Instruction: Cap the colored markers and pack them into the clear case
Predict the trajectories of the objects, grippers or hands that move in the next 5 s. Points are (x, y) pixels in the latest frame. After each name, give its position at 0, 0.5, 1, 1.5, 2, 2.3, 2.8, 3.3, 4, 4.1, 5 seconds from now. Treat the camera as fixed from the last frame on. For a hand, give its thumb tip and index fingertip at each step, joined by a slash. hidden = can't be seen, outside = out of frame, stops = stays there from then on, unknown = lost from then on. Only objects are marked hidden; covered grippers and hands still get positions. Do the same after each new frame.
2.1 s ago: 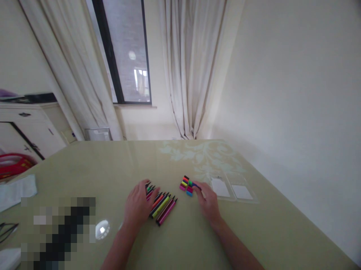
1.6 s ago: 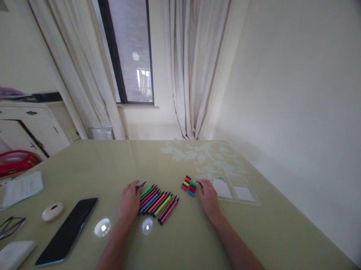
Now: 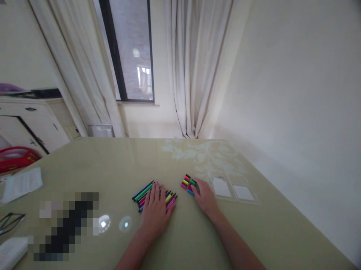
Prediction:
pink marker: (173, 201) (173, 201) (170, 201) (173, 203) (174, 206) (176, 204) (176, 208) (179, 206) (185, 230) stops
pink cap: (183, 186) (183, 186) (184, 187) (184, 193) (189, 190) (191, 191) (186, 198) (187, 200) (200, 225) stops
brown marker: hidden hidden hidden hidden hidden hidden hidden hidden (173, 199) (168, 193) (172, 193)
left hand: (173, 201)/(164, 186) (167, 199)/(161, 184) (169, 197)/(169, 194) (174, 192)/(172, 193) (178, 196)/(176, 193) (179, 197)/(177, 194) (182, 201)/(180, 200) (183, 201)/(180, 203) (177, 200)/(175, 201) (167, 194)/(167, 195) (175, 194)/(174, 192)
right hand: (192, 185)/(191, 179) (190, 188)/(187, 178) (183, 192)/(182, 186) (183, 192)/(183, 192) (190, 191)/(189, 189) (190, 192)/(189, 190) (187, 199)/(185, 196) (187, 200)/(185, 198) (186, 192)/(184, 187) (186, 193)/(185, 190) (189, 190)/(187, 188)

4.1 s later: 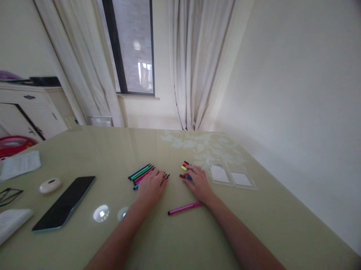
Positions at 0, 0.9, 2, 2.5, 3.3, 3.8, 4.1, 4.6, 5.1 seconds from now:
brown marker: (166, 178) (172, 177) (173, 181) (178, 197) (177, 204) stops
brown cap: (183, 176) (187, 173) (182, 180) (188, 195) (191, 200) stops
yellow marker: (160, 179) (160, 179) (160, 179) (160, 179) (164, 179) (170, 176) (171, 178) (174, 180) (175, 183)
yellow cap: (184, 168) (184, 168) (184, 168) (184, 168) (181, 177) (186, 173) (185, 174) (183, 178) (181, 180)
left hand: (165, 179)/(165, 180) (173, 178)/(172, 177) (176, 183)/(176, 182) (184, 201)/(180, 200) (162, 181)/(161, 183) (172, 178)/(170, 176) (174, 180)/(172, 178) (176, 182)/(175, 181) (175, 185)/(174, 185)
right hand: (185, 179)/(183, 176) (187, 174)/(186, 172) (184, 181)/(183, 180) (183, 175)/(181, 167) (182, 181)/(179, 177) (188, 173)/(185, 171) (187, 174)/(184, 172) (185, 177)/(185, 177) (183, 177)/(183, 179)

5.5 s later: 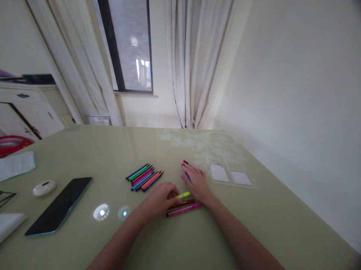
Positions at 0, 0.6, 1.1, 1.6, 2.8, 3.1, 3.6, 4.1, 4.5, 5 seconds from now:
dark purple marker: (153, 182) (160, 177) (167, 175) (170, 179) (173, 191) (175, 198) stops
dark purple cap: hidden (181, 178) (187, 170) (187, 172) (183, 190) (186, 194) stops
orange marker: (151, 180) (151, 180) (151, 180) (151, 180) (151, 180) (151, 180) (159, 177) (171, 177) (173, 178) (173, 179)
orange cap: (184, 164) (184, 164) (184, 164) (184, 164) (184, 164) (184, 164) (181, 174) (188, 174) (188, 175) (185, 178)
left hand: (181, 200)/(177, 199) (158, 180)/(158, 179) (167, 176)/(167, 177) (176, 180)/(175, 177) (175, 190)/(175, 191) (177, 188)/(176, 191) (159, 177)/(156, 181) (172, 179)/(171, 177) (173, 181)/(173, 179) (174, 181)/(174, 180)
right hand: (183, 174)/(181, 167) (184, 178)/(179, 176) (187, 173)/(186, 169) (190, 173)/(188, 171) (185, 173)/(184, 163) (183, 175)/(182, 166) (182, 178)/(179, 173) (186, 174)/(185, 172) (186, 176)/(184, 173) (184, 179)/(181, 176)

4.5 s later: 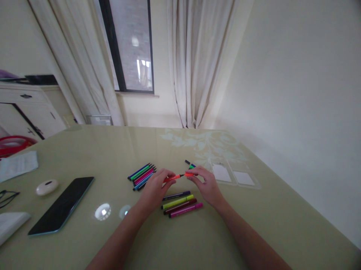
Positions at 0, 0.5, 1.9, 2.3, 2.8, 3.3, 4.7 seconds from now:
orange marker: (174, 178) (175, 179) (174, 195) stops
orange cap: (190, 175) (187, 178) (187, 190) stops
black marker: (147, 182) (147, 182) (156, 175) (160, 177) (171, 177) (172, 179) (172, 192)
black cap: (188, 162) (188, 162) (185, 161) (190, 172) (189, 174) (187, 175) (183, 187)
left hand: (175, 180)/(174, 179) (176, 181)/(176, 180) (155, 176)/(155, 176) (157, 178)/(156, 180) (174, 179)/(173, 177) (175, 181)/(175, 179) (167, 180)/(167, 184)
right hand: (188, 175)/(185, 173) (186, 179)/(183, 176) (187, 161)/(186, 163) (191, 175)/(189, 173) (189, 175)/(188, 173) (188, 177)/(187, 173) (191, 176)/(189, 175)

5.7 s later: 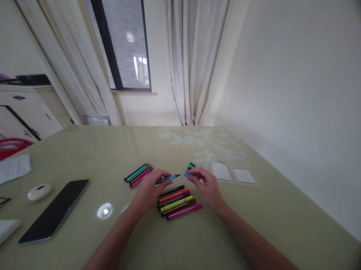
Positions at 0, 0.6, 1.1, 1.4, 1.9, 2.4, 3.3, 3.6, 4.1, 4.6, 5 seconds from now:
light blue marker: (169, 178) (171, 183) (166, 185) (166, 194) stops
light blue cap: (187, 174) (180, 182) (177, 180) (179, 184) stops
magenta marker: (140, 178) (140, 178) (140, 178) (140, 178) (148, 172) (170, 176) (173, 184) (169, 180) (163, 190) stops
magenta cap: (188, 173) (188, 173) (188, 173) (189, 174) (189, 176) (190, 173) (185, 180) (179, 176) (174, 181) stops
red marker: (139, 176) (139, 176) (139, 176) (139, 176) (139, 176) (139, 176) (139, 176) (139, 176) (142, 174) (145, 171) (159, 171)
left hand: (171, 179)/(170, 178) (175, 183)/(176, 184) (166, 183)/(169, 183) (165, 179)/(166, 183) (145, 174)/(143, 175) (167, 175)/(168, 174) (172, 180)/(174, 182) (167, 177)/(168, 177) (148, 169)/(148, 171) (142, 174)/(141, 174) (157, 171)/(157, 173)
right hand: (188, 175)/(187, 173) (184, 182)/(183, 181) (193, 171)/(189, 170) (191, 175)/(189, 174) (190, 176)/(189, 176) (189, 174)/(187, 173) (187, 180)/(184, 179) (194, 169)/(190, 167) (192, 174)/(189, 173) (191, 176)/(190, 177) (190, 174)/(187, 172)

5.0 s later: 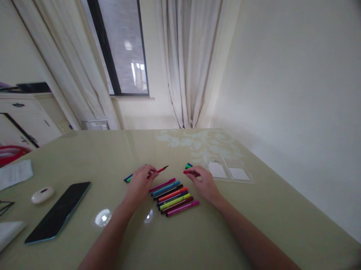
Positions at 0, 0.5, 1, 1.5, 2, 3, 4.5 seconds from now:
red marker: (159, 171) (169, 176) (170, 180) (163, 174) (163, 182) stops
red cap: (187, 172) (185, 173) (182, 178) (171, 172) (173, 176) stops
dark green marker: (138, 175) (138, 175) (138, 175) (138, 175) (145, 170) (168, 175) (158, 174)
dark green cap: (188, 169) (188, 169) (188, 169) (188, 169) (189, 171) (187, 172) (167, 172)
left hand: (157, 172)/(156, 174) (167, 176)/(168, 176) (172, 180)/(174, 181) (160, 175)/(161, 177) (141, 173)/(142, 172) (167, 176)/(169, 175) (154, 174)/(156, 175)
right hand: (188, 173)/(185, 172) (187, 173)/(185, 173) (185, 178)/(184, 179) (192, 170)/(189, 166) (191, 175)/(189, 171) (188, 173)/(187, 172) (190, 174)/(187, 165)

